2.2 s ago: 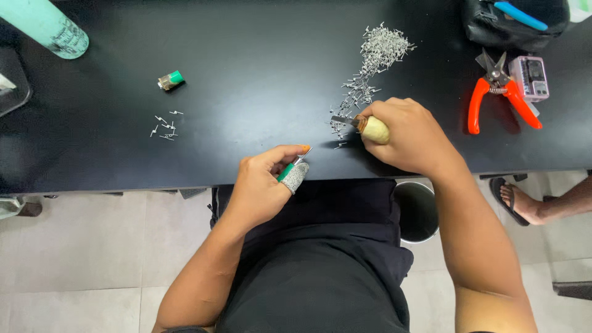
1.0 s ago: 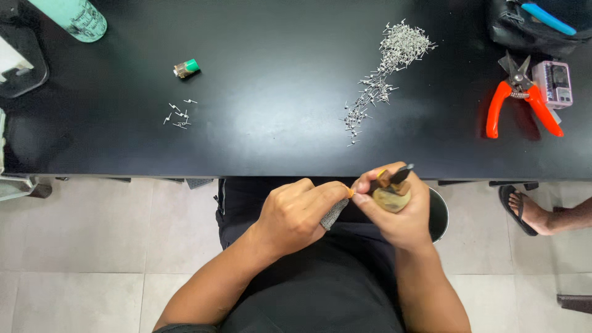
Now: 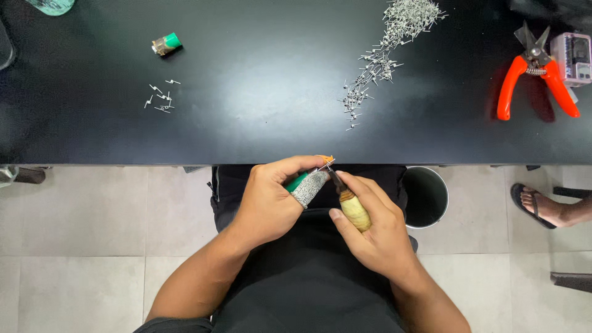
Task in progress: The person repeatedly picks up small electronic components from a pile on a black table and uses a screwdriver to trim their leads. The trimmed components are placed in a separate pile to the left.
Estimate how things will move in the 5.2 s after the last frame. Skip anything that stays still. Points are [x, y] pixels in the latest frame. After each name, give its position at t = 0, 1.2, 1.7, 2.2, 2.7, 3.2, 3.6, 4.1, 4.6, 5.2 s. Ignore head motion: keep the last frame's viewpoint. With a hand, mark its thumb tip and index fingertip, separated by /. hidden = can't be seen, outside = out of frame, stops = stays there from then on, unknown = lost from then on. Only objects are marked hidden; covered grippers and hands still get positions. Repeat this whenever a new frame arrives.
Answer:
screwdriver-like blade tool with pale yellow handle: [351, 203] [350, 201] [351, 203] [351, 203] [346, 208] [344, 213] [423, 179] [356, 127] [425, 144] [369, 176]
green-handled holder tool with metal tip: [298, 181] hidden [296, 177] [297, 175] [292, 171] [293, 175] [286, 172] [134, 128] [303, 185] [299, 180]
small silver component with leads: [326, 166] [326, 161] [328, 162] [328, 165] [323, 161] [324, 167] [317, 164] [161, 110] hidden hidden
left hand: [322, 180]/[329, 160] [311, 173]/[322, 161] [314, 172]/[327, 157] [319, 177]/[332, 169] [314, 175]/[325, 163] [319, 179]/[327, 166] [312, 175]/[318, 165] [149, 129]/[154, 92] [318, 176]/[327, 167] [323, 171]/[341, 161]
right hand: [336, 209]/[338, 173] [334, 209]/[336, 174] [337, 208]/[342, 171] [335, 213]/[339, 175] [333, 217]/[335, 181] [334, 222]/[335, 183] [391, 187]/[413, 147] [355, 130]/[352, 119] [380, 159]/[404, 127] [341, 189]/[371, 149]

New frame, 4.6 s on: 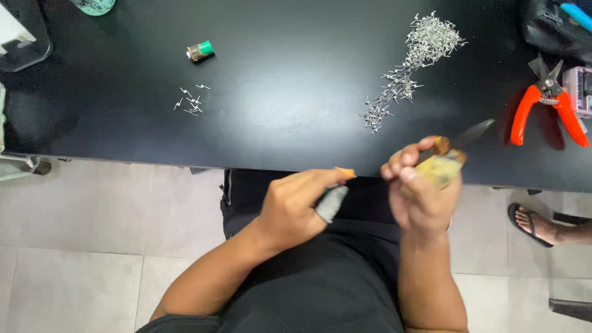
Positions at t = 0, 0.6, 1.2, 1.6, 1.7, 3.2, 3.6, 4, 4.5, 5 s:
screwdriver-like blade tool with pale yellow handle: [444, 161] [387, 188] [364, 208] [365, 205] [363, 205] [367, 209] [369, 209] [372, 208] [372, 206] [368, 213]
green-handled holder tool with metal tip: [327, 193] [321, 188] [317, 184] hidden hidden [315, 178] [319, 182] [316, 181] [320, 191] [324, 201]
left hand: [341, 185]/[351, 177] [348, 180]/[365, 172] [343, 182]/[351, 163] [326, 169]/[349, 160] [321, 167]/[345, 156] [342, 178]/[348, 164] [340, 182]/[349, 168] [342, 180]/[349, 164] [333, 174]/[346, 171] [337, 179]/[342, 177]
right hand: [399, 173]/[424, 144] [359, 199]/[390, 163] [347, 216]/[354, 180] [349, 211]/[355, 178] [350, 209]/[357, 177] [353, 216]/[359, 180] [354, 216]/[360, 180] [359, 216]/[363, 179] [357, 217]/[360, 180] [355, 219]/[357, 186]

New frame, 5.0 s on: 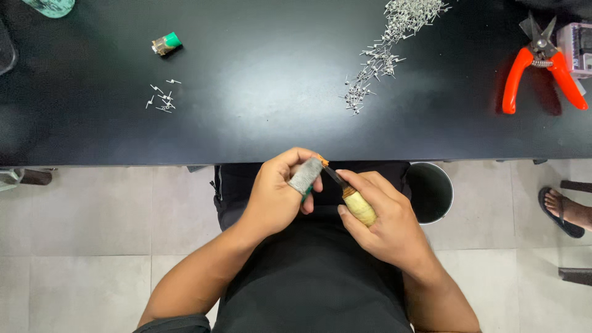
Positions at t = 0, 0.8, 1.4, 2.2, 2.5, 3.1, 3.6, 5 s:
screwdriver-like blade tool with pale yellow handle: [353, 199] [355, 192] [371, 226] [367, 226] [369, 221] [369, 210] [399, 101] [379, 170]
green-handled holder tool with metal tip: [307, 191] hidden hidden hidden hidden hidden [151, 129] hidden
small silver component with leads: [322, 161] [316, 162] [316, 247] [316, 241] [317, 236] [313, 228] hidden [185, 102]
left hand: [319, 167]/[324, 164] [310, 165]/[311, 160] [307, 243]/[315, 228] [307, 240]/[306, 235] [309, 238]/[308, 231] [304, 226]/[302, 227] [169, 102]/[149, 96] [335, 166]/[348, 154]
right hand: [340, 207]/[340, 172] [356, 193]/[348, 166] [368, 230]/[348, 229] [370, 233]/[350, 220] [365, 226]/[351, 216] [368, 212]/[355, 199] [385, 112]/[391, 89] [353, 184]/[381, 145]

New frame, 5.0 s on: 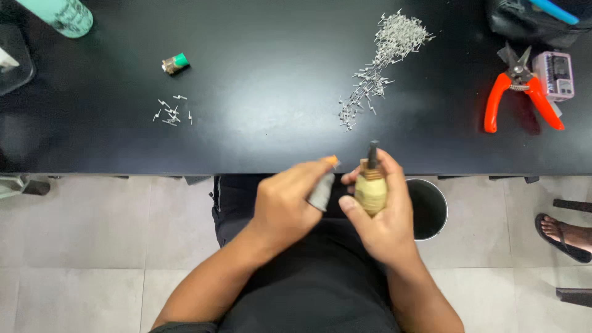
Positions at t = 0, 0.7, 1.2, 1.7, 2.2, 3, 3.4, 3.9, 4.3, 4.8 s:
screwdriver-like blade tool with pale yellow handle: [371, 183] [346, 206] stops
left hand: [329, 178]/[341, 167] [318, 184]/[324, 165] [304, 167]/[321, 158] [304, 171]/[322, 164] [315, 179]/[323, 169] [307, 191]/[325, 176] [306, 190]/[322, 171] [305, 187]/[321, 171] [307, 193]/[326, 180] [296, 183]/[317, 174]
right hand: [346, 196]/[372, 160] [333, 213]/[336, 178] [333, 211]/[336, 178] [333, 211]/[335, 178] [333, 214]/[336, 181] [335, 215]/[335, 182] [334, 215]/[335, 181] [336, 219]/[336, 184] stops

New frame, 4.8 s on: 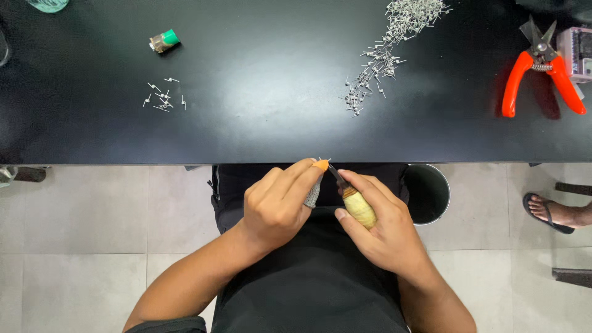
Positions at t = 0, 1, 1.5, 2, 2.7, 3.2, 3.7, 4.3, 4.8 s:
screwdriver-like blade tool with pale yellow handle: [353, 199] [352, 202] [346, 204] [376, 207] [372, 235] [371, 227] [366, 221] [404, 84] [445, 94]
green-handled holder tool with metal tip: [296, 181] [295, 187] hidden hidden hidden hidden hidden [143, 122] [281, 175]
small silver component with leads: [325, 160] [318, 167] [317, 166] [319, 193] [324, 247] [323, 240] [317, 234] [236, 139] [181, 73]
left hand: [298, 175]/[321, 165] [308, 176]/[311, 157] [317, 175]/[318, 169] [313, 221]/[311, 207] [314, 240]/[315, 244] [312, 238]/[311, 236] [308, 231]/[302, 233] [156, 101]/[146, 89] [298, 166]/[299, 142]
right hand: [340, 212]/[340, 174] [341, 210]/[338, 175] [340, 210]/[336, 174] [368, 212]/[359, 200] [374, 236]/[353, 230] [373, 228]/[353, 222] [373, 221]/[352, 205] [389, 92]/[398, 74] [397, 114]/[418, 83]

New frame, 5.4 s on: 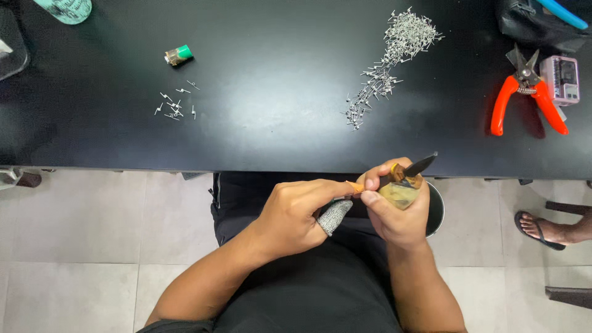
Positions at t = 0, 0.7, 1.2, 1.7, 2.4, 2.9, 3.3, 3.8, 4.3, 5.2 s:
screwdriver-like blade tool with pale yellow handle: [402, 185] [352, 208] [350, 209] [348, 205] [349, 206] [349, 207] [348, 204] [351, 204] [351, 210] [354, 211]
small silver component with leads: [359, 193] [327, 165] [330, 168] [330, 158] [326, 166] [321, 163] [327, 168] [322, 161] [327, 170] [326, 167]
left hand: [340, 203]/[359, 190] [326, 180]/[329, 165] [326, 185]/[332, 166] [300, 169]/[325, 158] [317, 182]/[327, 166] [313, 176]/[320, 161] [318, 180]/[326, 167] [309, 173]/[324, 169] [319, 173]/[327, 174] [320, 188]/[329, 171]
right hand: [360, 194]/[379, 173] [332, 218]/[342, 180] [336, 214]/[341, 181] [335, 212]/[339, 177] [335, 210]/[337, 177] [337, 215]/[338, 180] [334, 213]/[337, 177] [337, 214]/[338, 179] [337, 219]/[337, 186] [342, 221]/[343, 185]

